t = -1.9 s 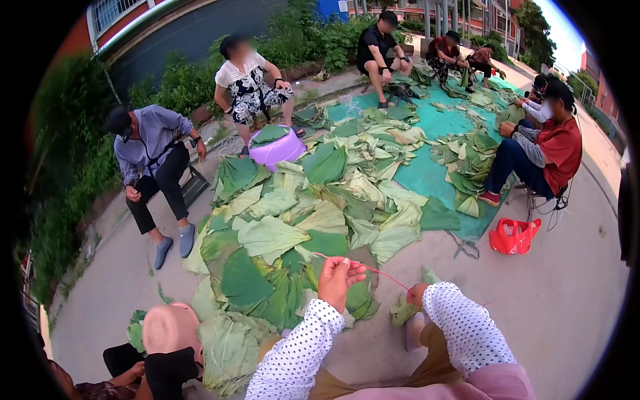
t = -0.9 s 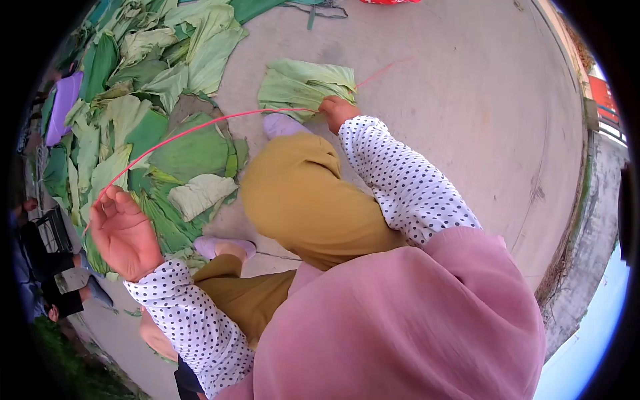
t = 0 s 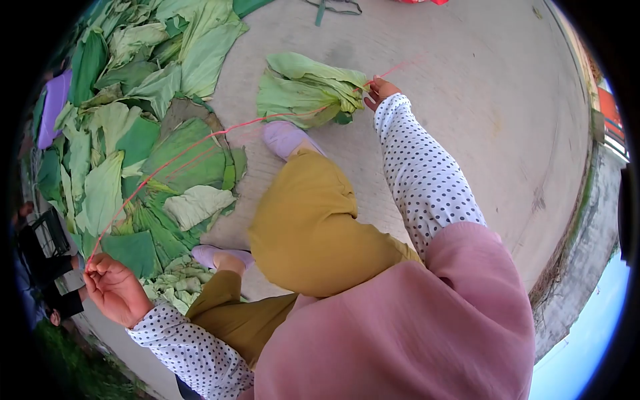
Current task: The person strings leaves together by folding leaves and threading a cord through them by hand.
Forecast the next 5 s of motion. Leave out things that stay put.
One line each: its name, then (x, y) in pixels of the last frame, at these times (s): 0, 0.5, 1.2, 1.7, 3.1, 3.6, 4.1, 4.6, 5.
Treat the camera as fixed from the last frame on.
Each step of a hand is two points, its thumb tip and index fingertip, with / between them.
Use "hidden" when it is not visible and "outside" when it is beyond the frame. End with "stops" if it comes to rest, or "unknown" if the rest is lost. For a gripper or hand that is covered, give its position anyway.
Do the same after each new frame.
pink cord: (235, 127) (211, 96) (238, 127) (235, 132) (239, 126) (234, 142) (212, 160) (210, 161) (195, 171)
bundle of folded leaves: (312, 90) (334, 81) (326, 93) (315, 103) (313, 96) (312, 88) (307, 81) (305, 83) (302, 91)
left hand: (86, 279)/(85, 271) (85, 297)/(83, 288) (83, 288)/(84, 282) (82, 284)/(84, 279) (82, 275)/(83, 266) (81, 272)/(83, 264) (80, 274)/(82, 266) (78, 274)/(80, 266) (74, 275)/(75, 266)
right hand: (374, 78)/(372, 79) (395, 45)/(389, 45) (406, 45)/(401, 47) (373, 71)/(371, 68) (384, 25)/(381, 25) (344, 77)/(354, 59) (297, 140)/(286, 127) (306, 125)/(305, 115) (286, 73)/(283, 65)

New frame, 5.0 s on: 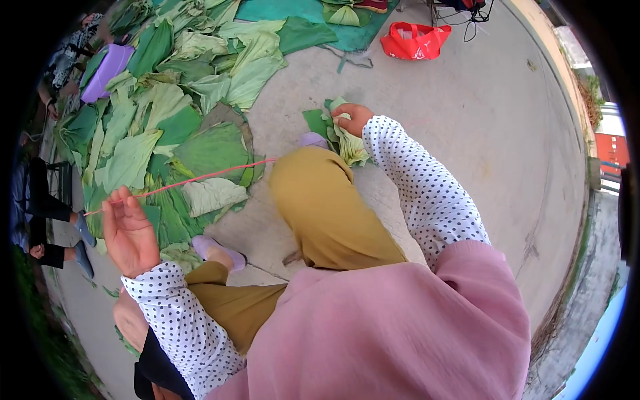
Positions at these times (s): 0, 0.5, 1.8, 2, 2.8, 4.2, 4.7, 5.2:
pink cord: (250, 164) (123, 192) (164, 143) (161, 139) (158, 165) (158, 155) (157, 157) (158, 162)
bundle of folded leaves: (340, 131) (338, 106) stops
olive-green folded leaf: (212, 152) (212, 152) (212, 152) (190, 146) (128, 208) (126, 188) (119, 190) (116, 193)
left hand: (104, 203)/(111, 196) (101, 201)/(104, 194) (199, 145)/(192, 150) (166, 150)/(155, 156) (119, 191)/(114, 180) (125, 178)/(122, 175) (123, 181)/(121, 179) (125, 183)/(123, 182)
right hand: (332, 113)/(329, 106) (144, 190)/(145, 194) (189, 137)/(185, 139) (192, 137)/(189, 141) (198, 162)/(197, 163) (194, 151)/(198, 151) (193, 153)/(194, 154) (189, 159)/(195, 160)

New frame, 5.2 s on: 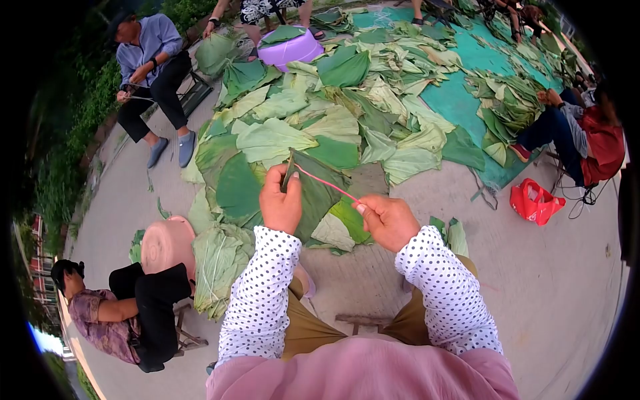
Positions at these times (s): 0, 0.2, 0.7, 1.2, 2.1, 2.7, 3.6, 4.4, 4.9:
pink cord: (335, 188) (339, 186) (337, 185) (348, 186) (471, 209) (452, 213) (367, 188) (353, 188) (361, 181)
bundle of folded leaves: (450, 236) (450, 236) (450, 236) (450, 236) (450, 236) (450, 250) hidden (461, 242) (461, 242)
olive-green folded leaf: (316, 190) (330, 187) (357, 211) (389, 222) (418, 246) (443, 251) hidden hidden hidden
yellow-green leaf with brown edge: (358, 200) (358, 200) (358, 200) (358, 200) (358, 200) (358, 200) (358, 200) (353, 199) (331, 184)
left hand: (297, 177)/(294, 173) (323, 188)/(322, 181) (341, 191)/(344, 189) (352, 188)/(353, 189) (423, 173)/(438, 174) (386, 175)/(401, 173) (310, 181)/(310, 173) (327, 192)/(323, 195) (301, 163)/(303, 156)
right hand: (361, 208)/(360, 210) (361, 206)/(358, 207) (358, 206)/(362, 203) (375, 215)/(375, 194) (428, 260)/(431, 252) (467, 267)/(466, 259) (394, 205)/(389, 195) (386, 201)/(376, 187) (393, 196)/(387, 185)

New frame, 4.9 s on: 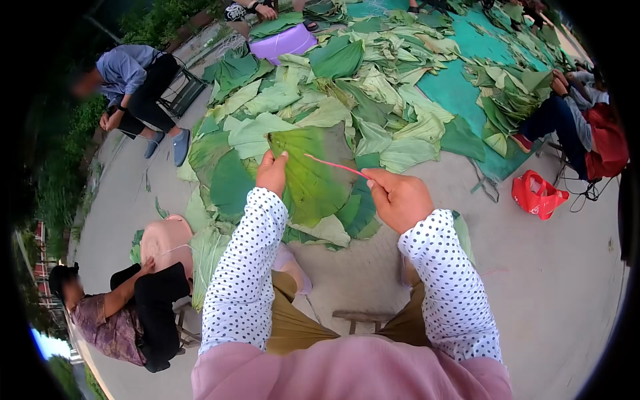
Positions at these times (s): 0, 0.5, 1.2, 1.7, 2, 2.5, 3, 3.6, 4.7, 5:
pink cord: (342, 168) (334, 175) (329, 172) (331, 177) (338, 174) (324, 176) (332, 183) (398, 174) (425, 205) (349, 179)
yellow-green leaf with brown edge: (312, 172) (316, 195) (312, 192) (366, 173) (367, 156) (370, 199) (369, 187) (415, 224) (442, 247) hidden
left hand: (284, 153)/(287, 146) (285, 166)/(283, 153) (290, 170)/(287, 154) (355, 210)/(355, 177) (332, 180)/(332, 179) (341, 181)/(346, 180) (343, 183)/(346, 185) (353, 175)/(363, 176) (362, 181)/(374, 180) (333, 181)/(338, 175)
right hand: (377, 183)/(371, 171) (371, 193)/(363, 179) (365, 190)/(355, 177) (365, 191)/(371, 189) (367, 186)/(372, 183) (364, 201)/(354, 167) (377, 203)/(371, 183) (436, 217)/(436, 212) (463, 211)/(460, 200) (368, 183)/(369, 181)

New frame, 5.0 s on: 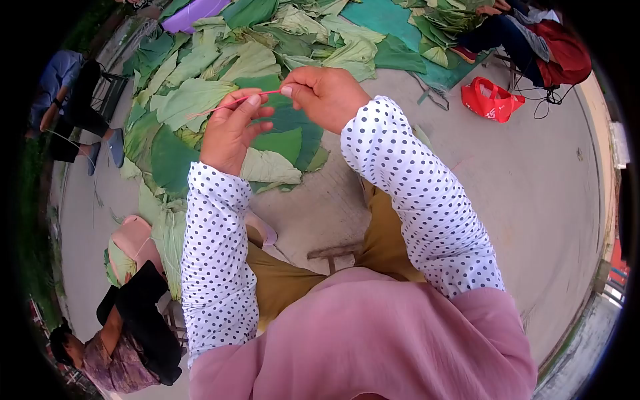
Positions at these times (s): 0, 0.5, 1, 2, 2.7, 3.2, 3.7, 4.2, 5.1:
pink cord: (268, 92) (244, 109) (243, 113) (244, 112) (242, 98) (243, 98) (253, 105) (248, 106) (386, 106)
green leaf with pale underside: (270, 167) (270, 167) (250, 146) (210, 126) (129, 52) (87, 60) (180, 47) (145, 57) (395, 166)
left hand: (251, 99)/(256, 93) (234, 160)/(226, 156) (263, 178)/(264, 192) (215, 139)/(207, 140) (200, 118)/(192, 116) (201, 118)/(191, 107) (274, 115)/(268, 97) (270, 126)/(274, 98) (274, 97)/(303, 70)
right hand: (289, 89)/(292, 89) (278, 100)/(279, 98) (276, 102)/(278, 99) (283, 99)/(284, 97) (289, 89)/(294, 89) (290, 89)/(294, 88) (288, 99)/(289, 85) (274, 112)/(267, 79) (432, 186)/(428, 178)

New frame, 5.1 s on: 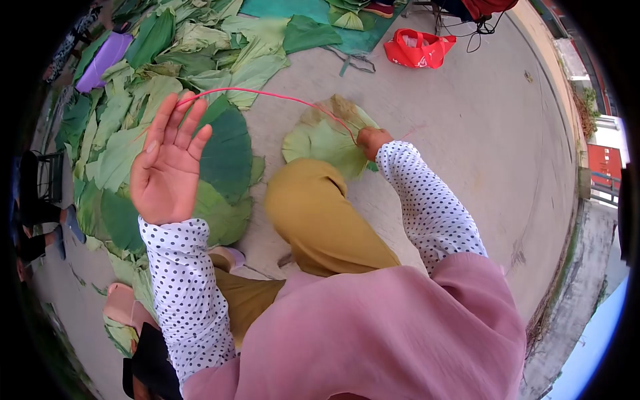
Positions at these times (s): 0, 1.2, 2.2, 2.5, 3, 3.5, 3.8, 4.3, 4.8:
pink cord: (270, 94) (155, 146) (159, 122) (155, 135) (166, 126) (159, 140) (169, 144) (179, 129) (261, 100)
dark blue-green folded leaf: (226, 152) (226, 152) (176, 163) (165, 177) (180, 169) (195, 170) (213, 161) (228, 125) (326, 142)
left hand: (151, 140)/(177, 96) (184, 183)/(182, 182) (142, 156)/(140, 149) (125, 177)/(122, 164) (141, 162)/(140, 152) (177, 152)/(177, 138) (165, 145)/(173, 138) (151, 145)/(162, 139) (152, 136)/(167, 122)
right hand: (372, 151)/(365, 145) (183, 123)/(187, 119) (192, 110)/(203, 107) (192, 117)/(202, 113) (201, 111)/(211, 107) (194, 121)/(205, 116) (193, 135)/(200, 119) (225, 126)/(212, 109) (360, 141)/(354, 128)

